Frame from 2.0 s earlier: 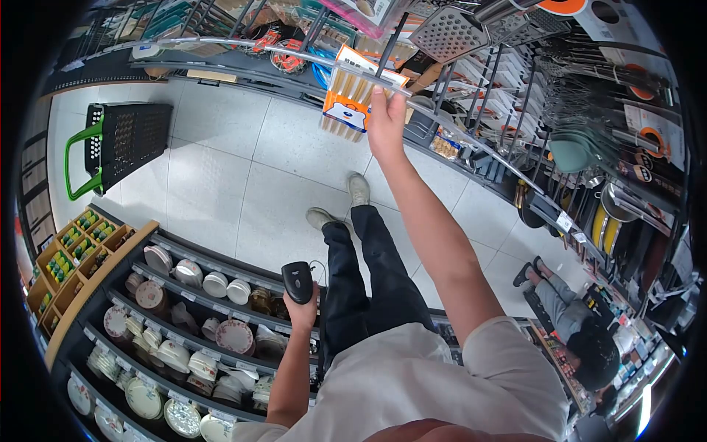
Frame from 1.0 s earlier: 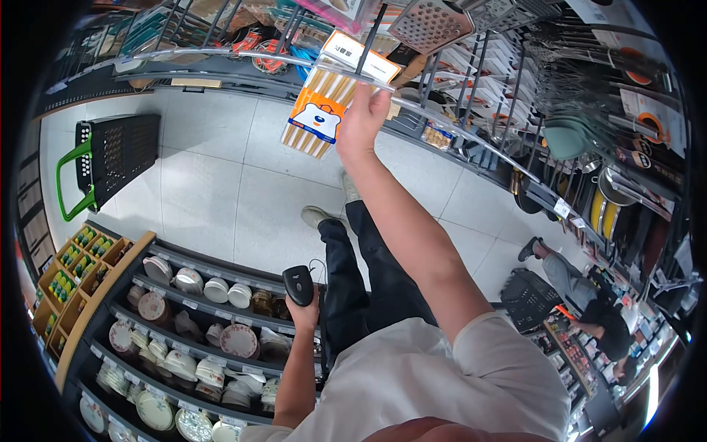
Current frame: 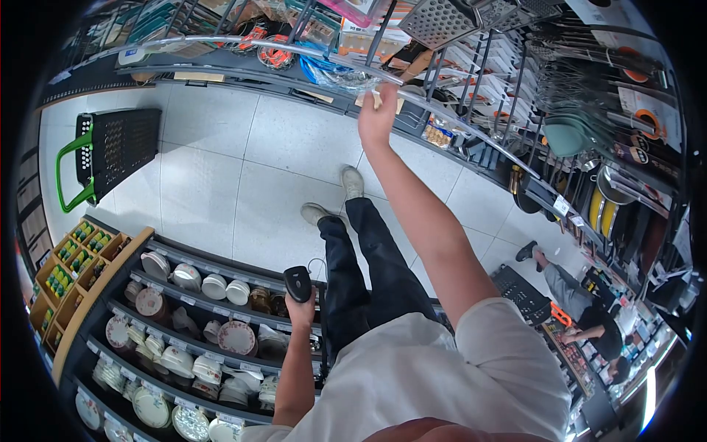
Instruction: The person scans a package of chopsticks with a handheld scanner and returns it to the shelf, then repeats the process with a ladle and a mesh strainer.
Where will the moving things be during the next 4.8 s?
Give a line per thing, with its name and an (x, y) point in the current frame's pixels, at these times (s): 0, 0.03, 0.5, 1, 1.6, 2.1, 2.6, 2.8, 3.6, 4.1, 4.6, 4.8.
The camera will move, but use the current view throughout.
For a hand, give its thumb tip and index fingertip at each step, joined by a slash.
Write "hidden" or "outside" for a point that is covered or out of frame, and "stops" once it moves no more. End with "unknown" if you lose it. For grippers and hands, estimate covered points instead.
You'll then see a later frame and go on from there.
black handheld barcode scanner: (297, 283) (297, 284) (297, 297) (297, 292) (300, 293) (303, 291) (301, 289) (297, 289) outside outside outside outside
steel spatula-style ladle with white and orange card: hidden hidden hidden hidden (445, 90) (435, 112) (409, 163) (394, 190) outside outside outside outside
left hand: (312, 288)/(307, 289) (312, 289)/(307, 290) (310, 307)/(307, 309) (312, 300)/(308, 301) (314, 302)/(311, 307) (317, 300)/(314, 303) (317, 300)/(313, 302) (313, 299)/(310, 301) outside outside outside outside
right hand: (373, 93)/(389, 86) (373, 101)/(388, 93) (429, 111)/(441, 104) (440, 83)/(452, 80) (444, 86)/(452, 85) (443, 102)/(454, 103) (425, 148)/(430, 139) (411, 173)/(413, 166) outside/(159, 441) outside outside outside

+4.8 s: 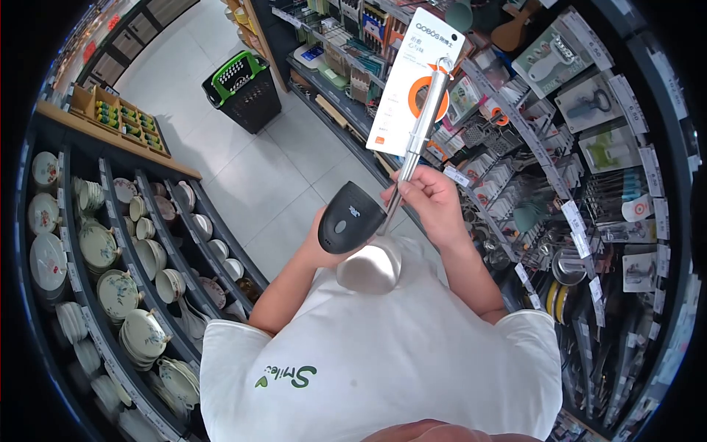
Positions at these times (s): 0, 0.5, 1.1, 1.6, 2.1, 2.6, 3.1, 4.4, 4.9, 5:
black handheld barcode scanner: (349, 219) (393, 218) (412, 223) (419, 222) (421, 230) (422, 240) (413, 232) (407, 229) (407, 213) (408, 208)
steel spatula-style ladle with white and orange card: (408, 169) (459, 180) (482, 188) (493, 196) (481, 204) (476, 207) (487, 202) (470, 195) (467, 187) (471, 184)
left hand: (371, 236)/(373, 218) (410, 239)/(421, 220) (431, 244)/(441, 225) (439, 251)/(445, 226) (445, 263)/(442, 233) (444, 269)/(443, 243) (437, 266)/(440, 236) (428, 265)/(441, 238) (428, 245)/(438, 218) (427, 238)/(434, 213)
right hand: (404, 186)/(391, 178) (457, 203)/(443, 189) (474, 215)/(462, 204) (484, 216)/(471, 217) (466, 229)/(460, 221) (463, 234)/(453, 218) (469, 232)/(459, 211) (452, 227)/(449, 211) (462, 196)/(451, 192) (465, 188)/(453, 186)

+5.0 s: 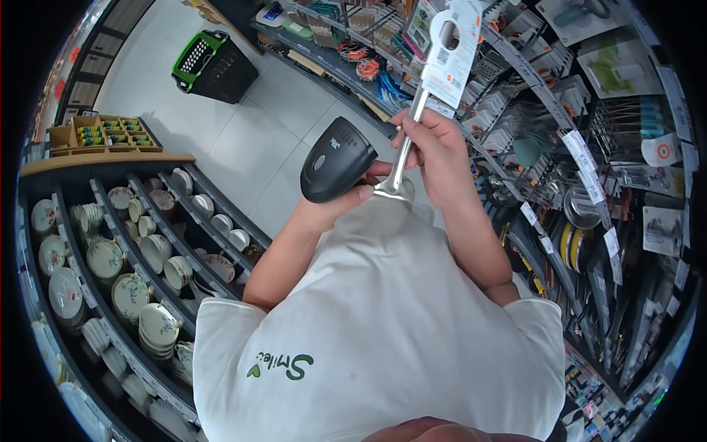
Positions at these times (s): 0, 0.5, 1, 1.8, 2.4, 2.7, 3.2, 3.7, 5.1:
black handheld barcode scanner: (336, 160) (323, 181) (310, 187) (313, 175) (308, 163) (391, 186) (375, 177) (324, 155) (318, 115)
steel spatula-style ladle with white and orange card: (415, 116) (409, 101) (399, 101) (435, 101) (447, 101) (452, 99) (450, 99) (420, 121) (391, 147)
left hand: (366, 193)/(373, 160) (351, 217)/(350, 184) (346, 207)/(341, 183) (347, 207)/(339, 178) (350, 195)/(350, 169) (412, 243)/(409, 204) (402, 226)/(407, 191) (373, 183)/(368, 154) (373, 137)/(357, 119)
right hand: (407, 123)/(391, 122) (403, 104)/(390, 103) (365, 170)/(378, 97) (427, 131)/(396, 114) (449, 125)/(417, 108) (446, 125)/(419, 104) (443, 126)/(418, 107) (422, 148)/(390, 139) (395, 174)/(365, 174)

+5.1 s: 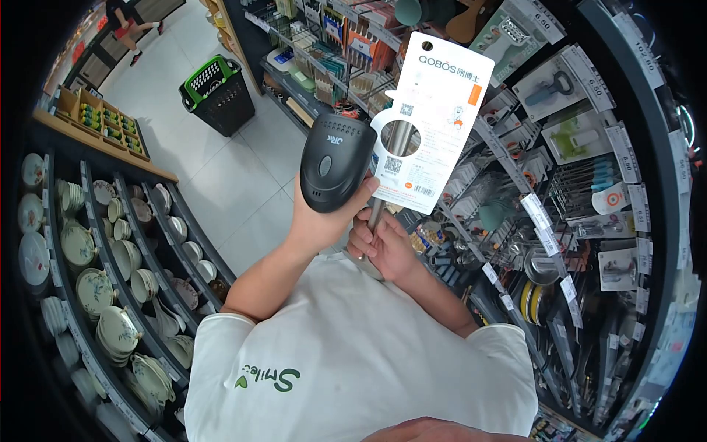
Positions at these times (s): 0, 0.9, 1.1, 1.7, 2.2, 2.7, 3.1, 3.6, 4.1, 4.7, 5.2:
black handheld barcode scanner: (335, 161) (319, 162) (309, 163) (286, 222) (247, 233) (299, 241) (324, 237) (308, 196) (356, 205) (340, 215) (382, 235)
steel spatula-style ladle with white and orange card: (382, 197) (370, 201) (363, 200) (358, 156) (310, 159) (369, 159) (393, 171) (388, 181) (415, 172) (412, 184) (417, 184)
left hand: (373, 186)/(363, 170) (358, 185)/(352, 174) (349, 185)/(341, 175) (317, 240)/(311, 213) (278, 249)/(278, 232) (326, 250)/(328, 236) (360, 237)/(352, 220) (351, 187)/(342, 178) (395, 202)/(393, 188) (383, 206)/(383, 193) (409, 234)/(408, 217)
right hand: (382, 219)/(359, 216) (373, 221)/(348, 218) (366, 221)/(340, 219) (352, 178)/(346, 178) (300, 190)/(296, 185) (351, 248)/(341, 214) (402, 256)/(382, 225) (411, 261)/(387, 234) (422, 257)/(405, 230) (426, 267)/(405, 243) (426, 268)/(414, 253)

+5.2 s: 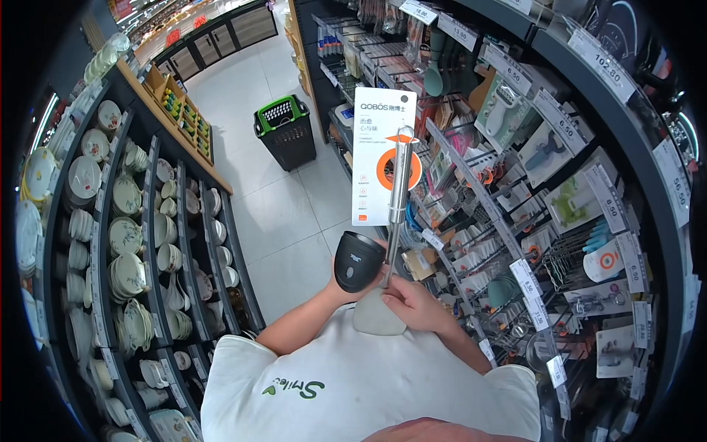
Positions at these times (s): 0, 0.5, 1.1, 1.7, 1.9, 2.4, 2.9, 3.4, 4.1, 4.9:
black handheld barcode scanner: (358, 261) (339, 240) (366, 250) (361, 227) (360, 217) (365, 218) (365, 222) (354, 220) (342, 210) (344, 212)
steel spatula-style ladle with white and orange card: (395, 224) (394, 221) (394, 219) (382, 200) (381, 191) (392, 190) (392, 193) (387, 189) (378, 190) (381, 183)
left hand: (382, 268)/(384, 252) (368, 242)/(374, 228) (388, 265)/(392, 249) (385, 237)/(387, 224) (380, 225)/(384, 209) (391, 231)/(392, 210) (392, 234)/(391, 216) (384, 233)/(386, 214) (378, 227)/(373, 206) (378, 227)/(379, 204)
right hand: (388, 299)/(382, 284) (388, 298)/(375, 276) (389, 299)/(388, 291) (400, 308)/(389, 296) (400, 312)/(389, 297) (399, 312)/(388, 298) (399, 315)/(387, 299) (396, 324)/(384, 305) stops

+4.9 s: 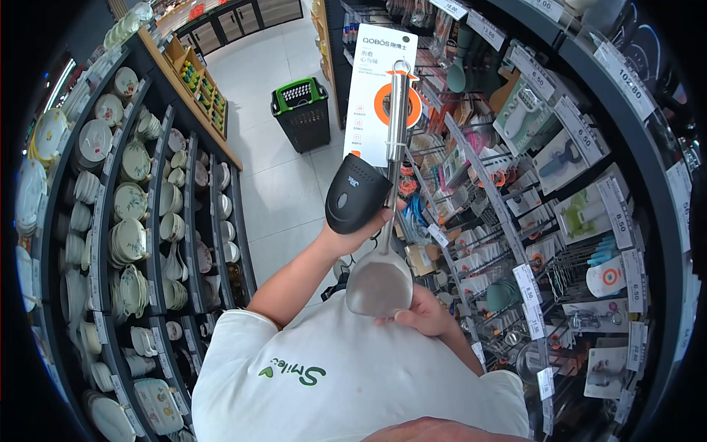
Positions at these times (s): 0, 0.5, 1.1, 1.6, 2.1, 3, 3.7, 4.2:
black handheld barcode scanner: (356, 193) (351, 200) (354, 203) (331, 212) (296, 207) (254, 220) (256, 221) (257, 226)
steel spatula-style ladle with white and orange card: (395, 168) (398, 169) (398, 174) (371, 182) (336, 172) (299, 181) (305, 184) (307, 191)
left hand: (388, 212)/(391, 189) (381, 221)/(395, 196) (391, 229)/(396, 200) (370, 235)/(366, 206) (329, 223)/(327, 196) (275, 231)/(273, 203) (277, 231)/(274, 203) (279, 236)/(275, 209)
right hand: (398, 317)/(381, 295) (404, 316)/(383, 300) (409, 305)/(380, 289) (394, 298)/(358, 281) (349, 279)/(325, 270) (289, 269)/(272, 261) (291, 268)/(275, 262) (293, 271)/(278, 266)

